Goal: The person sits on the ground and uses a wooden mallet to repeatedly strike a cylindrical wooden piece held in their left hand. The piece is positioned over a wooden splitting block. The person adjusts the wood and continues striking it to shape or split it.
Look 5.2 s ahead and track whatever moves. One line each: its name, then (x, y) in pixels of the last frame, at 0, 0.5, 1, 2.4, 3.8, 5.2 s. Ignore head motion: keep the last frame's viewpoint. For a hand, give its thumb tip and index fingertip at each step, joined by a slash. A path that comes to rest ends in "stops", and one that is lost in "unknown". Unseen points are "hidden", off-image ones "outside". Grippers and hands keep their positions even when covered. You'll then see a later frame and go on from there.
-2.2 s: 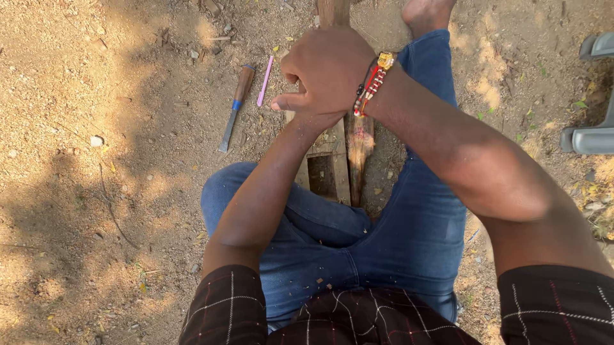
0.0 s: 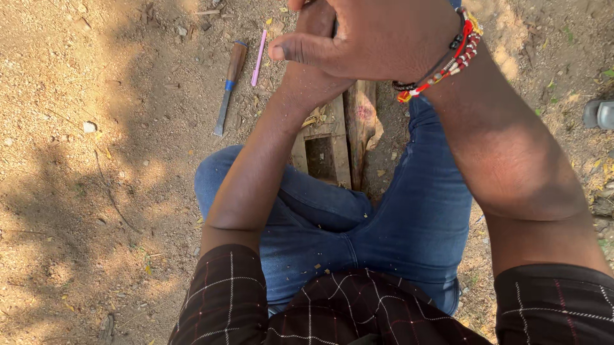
left hand: (363, 56)/(342, 13) (384, 63)/(375, 28) (385, 60)/(377, 33) (385, 83)/(371, 39) (373, 94)/(354, 42) (352, 105)/(351, 76)

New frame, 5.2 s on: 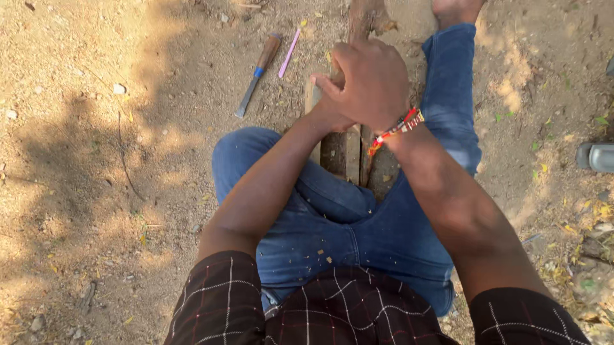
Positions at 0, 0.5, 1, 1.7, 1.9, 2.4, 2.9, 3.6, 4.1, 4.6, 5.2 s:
large chisel with round metal-ringed wooden handle: hidden (276, 37) (257, 48) (298, 91) (296, 82) (290, 64) (278, 74) (300, 65) (300, 78) (303, 74) (285, 69)
long wooden log with a carved tapered end: (364, 21) (364, 21) (364, 21) (364, 21) (364, 21) (364, 21) (364, 21) (349, 51) (348, 48) (346, 58) (346, 74)
left hand: (369, 102)/(372, 76) (292, 33)/(284, 38) (269, 47)/(246, 32) (329, 99)/(316, 98) (313, 84)/(297, 73) (310, 68)/(301, 68) (290, 70)/(279, 52) (309, 74)/(301, 64) (312, 79)/(302, 70) (319, 74)/(308, 72) (313, 61)/(301, 70)
right hand: (319, 83)/(341, 65) (328, 139)/(351, 127) (304, 147)/(301, 149) (329, 185)/(331, 185) (351, 160)/(369, 162) (347, 139)/(358, 143) (344, 66)/(365, 50) (326, 117)/(342, 117) (324, 120)/(352, 102) (322, 121)/(346, 107) (326, 149)/(346, 144)

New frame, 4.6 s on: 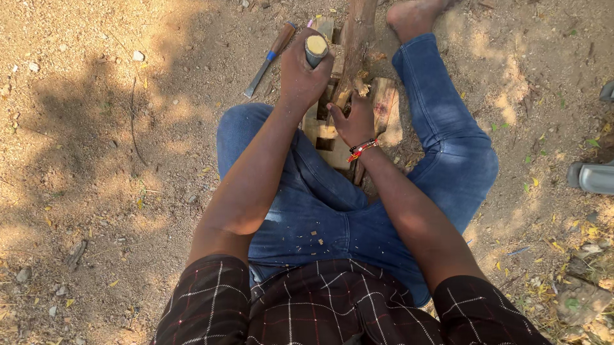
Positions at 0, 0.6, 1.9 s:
large chisel with round metal-ringed wooden handle: (316, 51) (299, 40) hidden
long wooden log with a carved tapered end: (358, 43) (359, 59) hidden
left hand: (330, 52)/(320, 49) (327, 35)/(314, 43) (380, 81)/(379, 61)
right hand: (327, 106)/(352, 95) (328, 133)/(347, 132) (307, 52)/(336, 54)

